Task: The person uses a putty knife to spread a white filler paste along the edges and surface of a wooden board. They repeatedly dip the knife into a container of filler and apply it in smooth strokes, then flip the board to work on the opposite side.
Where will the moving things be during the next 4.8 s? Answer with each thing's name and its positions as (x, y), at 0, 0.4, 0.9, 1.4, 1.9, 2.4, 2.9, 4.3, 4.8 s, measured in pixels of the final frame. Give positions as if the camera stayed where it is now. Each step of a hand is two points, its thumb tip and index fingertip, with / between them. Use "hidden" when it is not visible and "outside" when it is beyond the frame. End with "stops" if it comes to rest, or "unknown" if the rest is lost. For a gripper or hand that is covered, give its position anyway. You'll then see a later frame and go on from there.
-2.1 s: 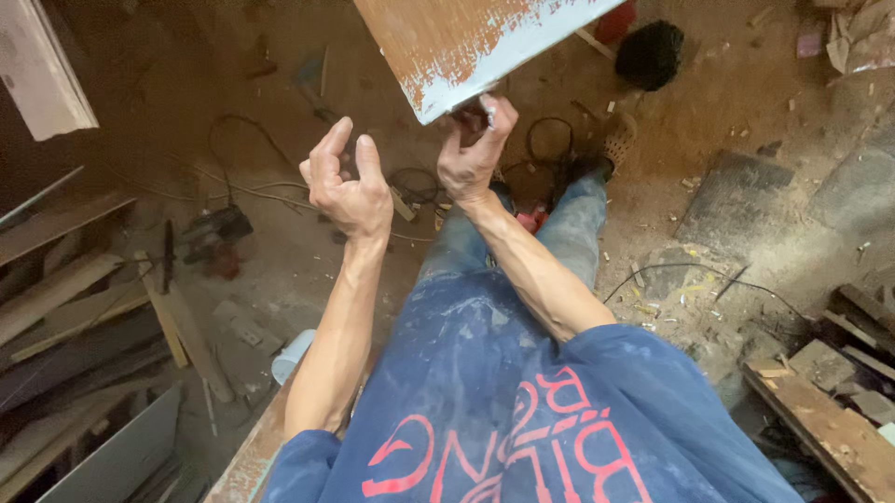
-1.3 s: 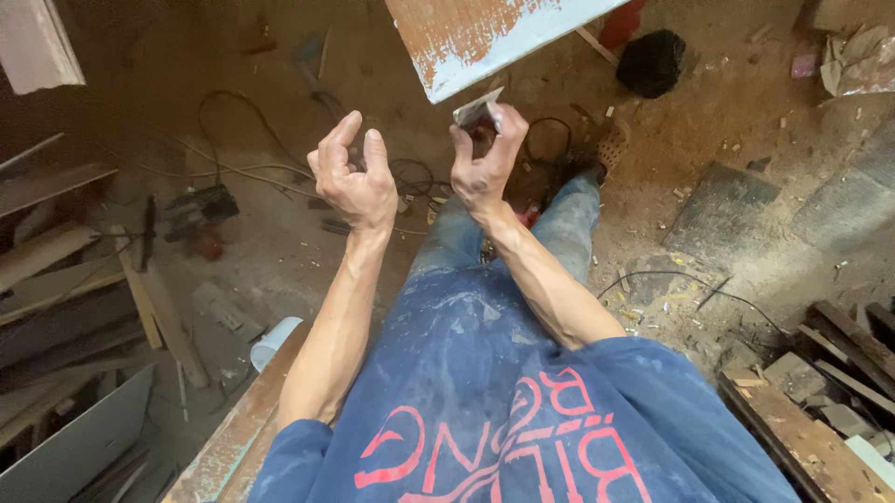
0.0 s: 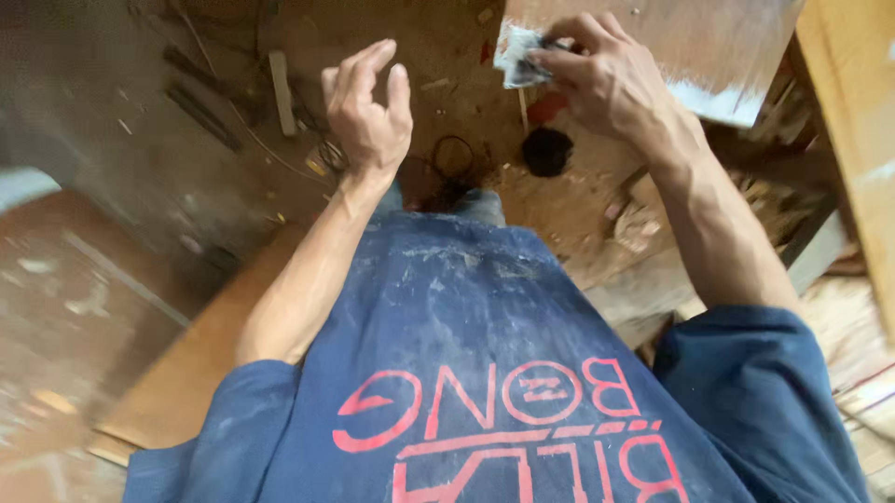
putty knife: (529, 64) (595, 34) (590, 66) (538, 113) (549, 108) (581, 106) (542, 135) (616, 109) outside
left hand: (396, 69)/(388, 48) (352, 87)/(338, 71) (372, 62)/(364, 41) (513, 13)/(538, 20) (533, 14)/(570, 9) (541, 4)/(576, 1) (555, 16)/(588, 15) outside (531, 6)/outside
right hand: (557, 80)/(534, 62) (614, 45)/(591, 44) (587, 98)/(580, 69) (509, 116)/(552, 114) (517, 114)/(556, 117) (550, 115)/(578, 112) (518, 138)/(552, 135) (609, 115)/(640, 106) outside

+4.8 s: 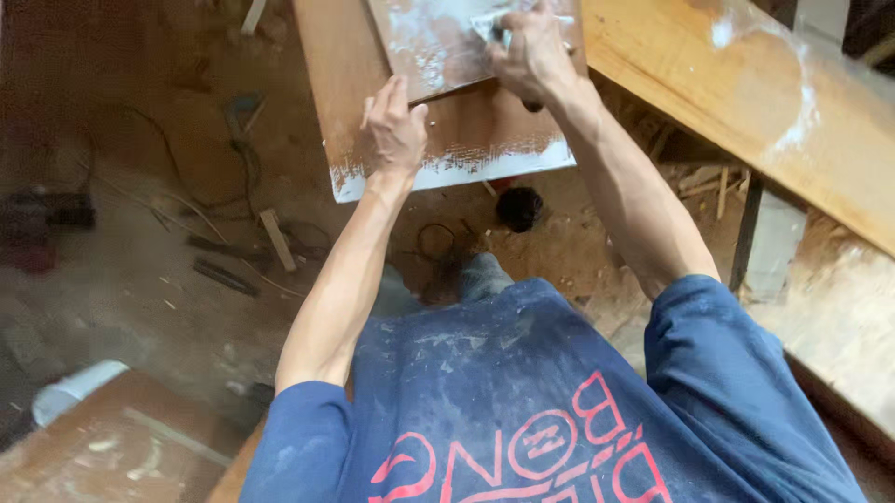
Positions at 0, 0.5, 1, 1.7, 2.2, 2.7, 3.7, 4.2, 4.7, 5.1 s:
putty knife: (496, 28) (567, 143) (573, 157) (541, 161) (526, 163) (571, 192) (474, 136) (529, 88) (495, 81) (456, 22)
left hand: (419, 111)/(402, 81) (420, 106)/(409, 79) (438, 97)/(432, 64) (436, 93)/(429, 59) (438, 88)/(432, 54) (423, 108)/(413, 82) (375, 198)/(363, 187) (378, 179)/(366, 166) (374, 126)/(337, 105) (391, 111)/(360, 86)
right hand: (490, 43)/(495, 37) (561, 163)/(554, 140) (553, 161)/(585, 150) (533, 167)/(550, 157) (518, 165)/(538, 155) (557, 208)/(568, 190) (491, 126)/(466, 141) (550, 97)/(513, 91) (514, 93)/(507, 70) (464, 37)/(467, 33)

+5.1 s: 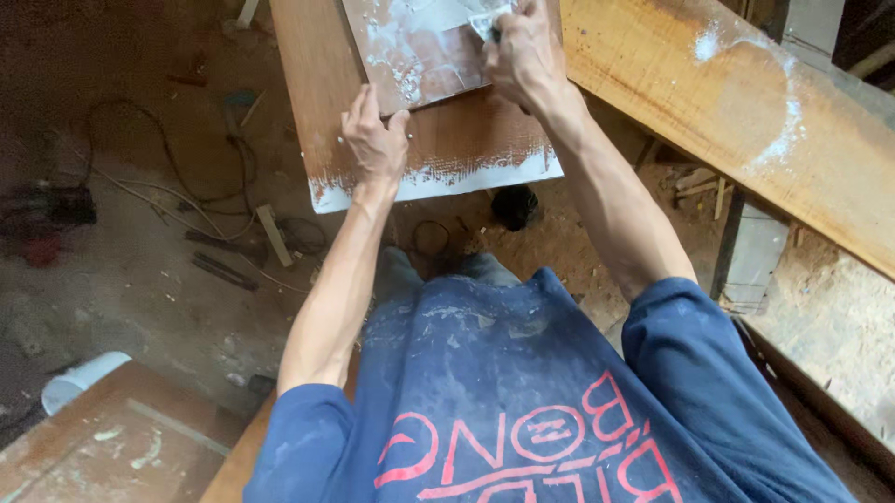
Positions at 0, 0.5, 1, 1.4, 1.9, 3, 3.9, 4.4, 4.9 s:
putty knife: (491, 27) (570, 109) (541, 118) (531, 94) (540, 71) (490, 88) (530, 103) (470, 60) (525, 30)
left hand: (404, 116)/(371, 86) (374, 116)/(338, 85) (387, 139)/(356, 121) (377, 150)/(347, 135) (367, 131)/(341, 107) (367, 90)/(362, 50) (360, 117)/(345, 88) (370, 143)/(356, 125) (365, 147)/(348, 129)
right hand: (499, 45)/(500, 40) (592, 124)/(574, 113) (573, 105)/(537, 111) (587, 86)/(553, 83) (571, 106)/(551, 79) (481, 101)/(497, 86) (536, 134)/(534, 99) (505, 49)/(457, 62) (567, 37)/(516, 40)

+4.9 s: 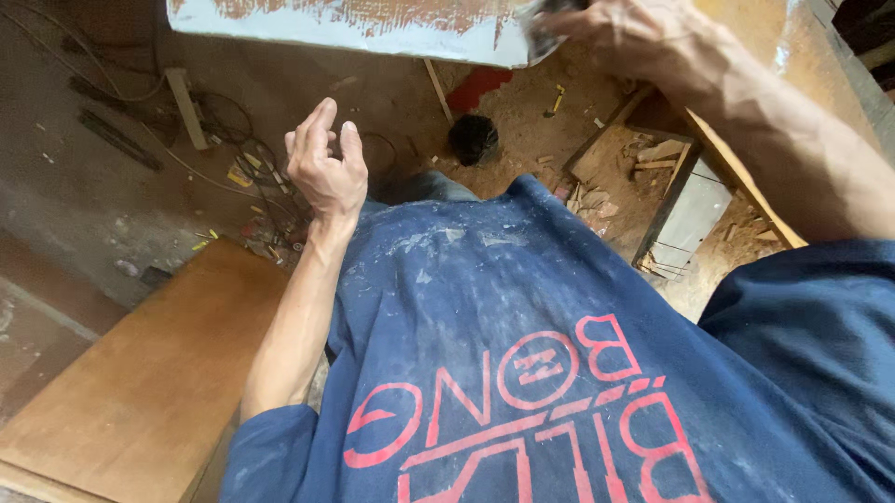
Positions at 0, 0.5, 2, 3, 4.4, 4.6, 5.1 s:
putty knife: (545, 31) (532, 27) (519, 70) (496, 84) (460, 138) (493, 140) (464, 74)
left hand: (349, 125)/(333, 101) (352, 119)/(338, 92) (398, 100)/(403, 62) (400, 97)/(403, 60) (418, 99)/(416, 68) (413, 96)/(408, 64) (367, 112)/(352, 91)
right hand: (587, 51)/(534, 39) (593, 53)/(544, 43) (494, 88)/(523, 74) (484, 97)/(511, 83) (453, 146)/(476, 133) (464, 153)/(483, 140) (489, 113)/(465, 86)

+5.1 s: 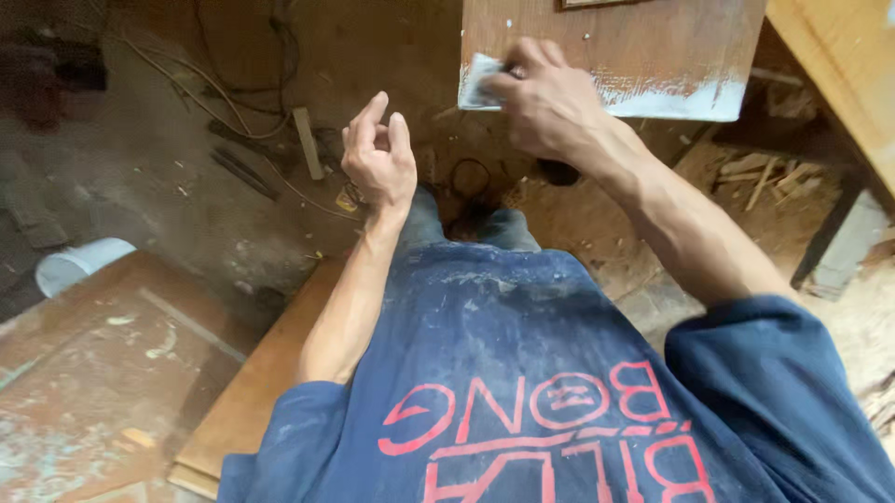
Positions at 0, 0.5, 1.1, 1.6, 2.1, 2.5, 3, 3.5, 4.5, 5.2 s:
putty knife: (491, 81) (725, 62) (553, 59) (589, 44) (552, 26) (516, 59) (579, 57) (566, 52) (560, 120) (581, 104)
left hand: (396, 120)/(382, 100) (382, 123)/(367, 103) (452, 108)/(438, 90) (425, 131)/(409, 116) (422, 134)/(407, 120) (424, 133)/(409, 119) (430, 133)/(415, 119) (434, 127)/(420, 111) (472, 87)/(470, 58) (478, 90)/(475, 60)
right hand: (517, 119)/(492, 93) (714, 102)/(701, 73) (589, 62)/(563, 57) (631, 41)/(586, 46) (593, 12)/(540, 31) (550, 45)/(506, 63) (613, 57)/(567, 64) (621, 49)/(569, 52) (544, 127)/(574, 114) (550, 118)/(571, 112)

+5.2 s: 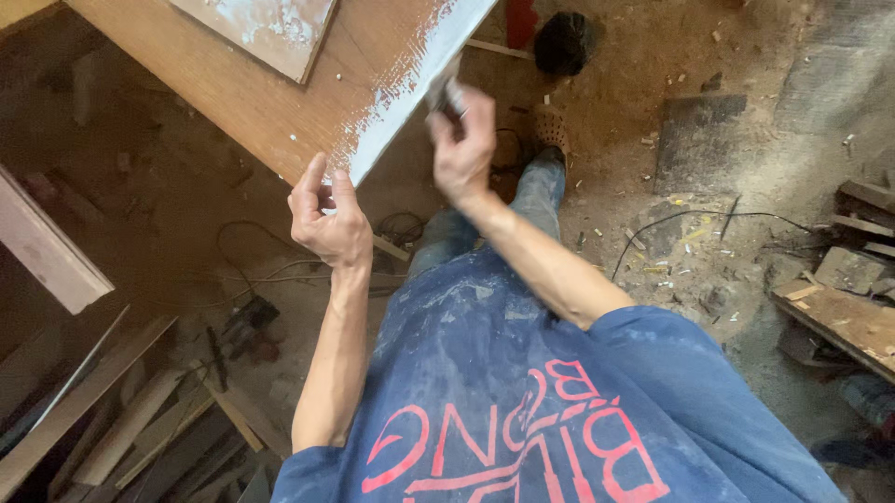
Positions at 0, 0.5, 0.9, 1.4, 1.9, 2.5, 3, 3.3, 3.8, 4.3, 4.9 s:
putty knife: (447, 89) (429, 128) (455, 120) (416, 190) (420, 47) outside outside outside outside outside outside
large wooden board with white edge: (336, 70) (336, 70) (336, 70) (336, 70) (336, 70) (336, 70) (336, 70) (336, 70) (254, 9) (163, 6) outside
small filler mixing board: (266, 25) (266, 25) (266, 25) (266, 25) (266, 25) outside outside outside stops
left hand: (342, 174)/(319, 157) (341, 174)/(317, 160) (314, 192)/(290, 180) (285, 234)/(261, 229) (296, 210)/(276, 203) (248, 42)/(251, 52) outside outside (184, 103)/(193, 133) (39, 62)/(87, 111) outside
right hand: (434, 123)/(446, 103) (415, 160)/(431, 135) (435, 155)/(451, 128) (427, 213)/(419, 190) (444, 79)/(436, 66) outside outside outside outside outside outside

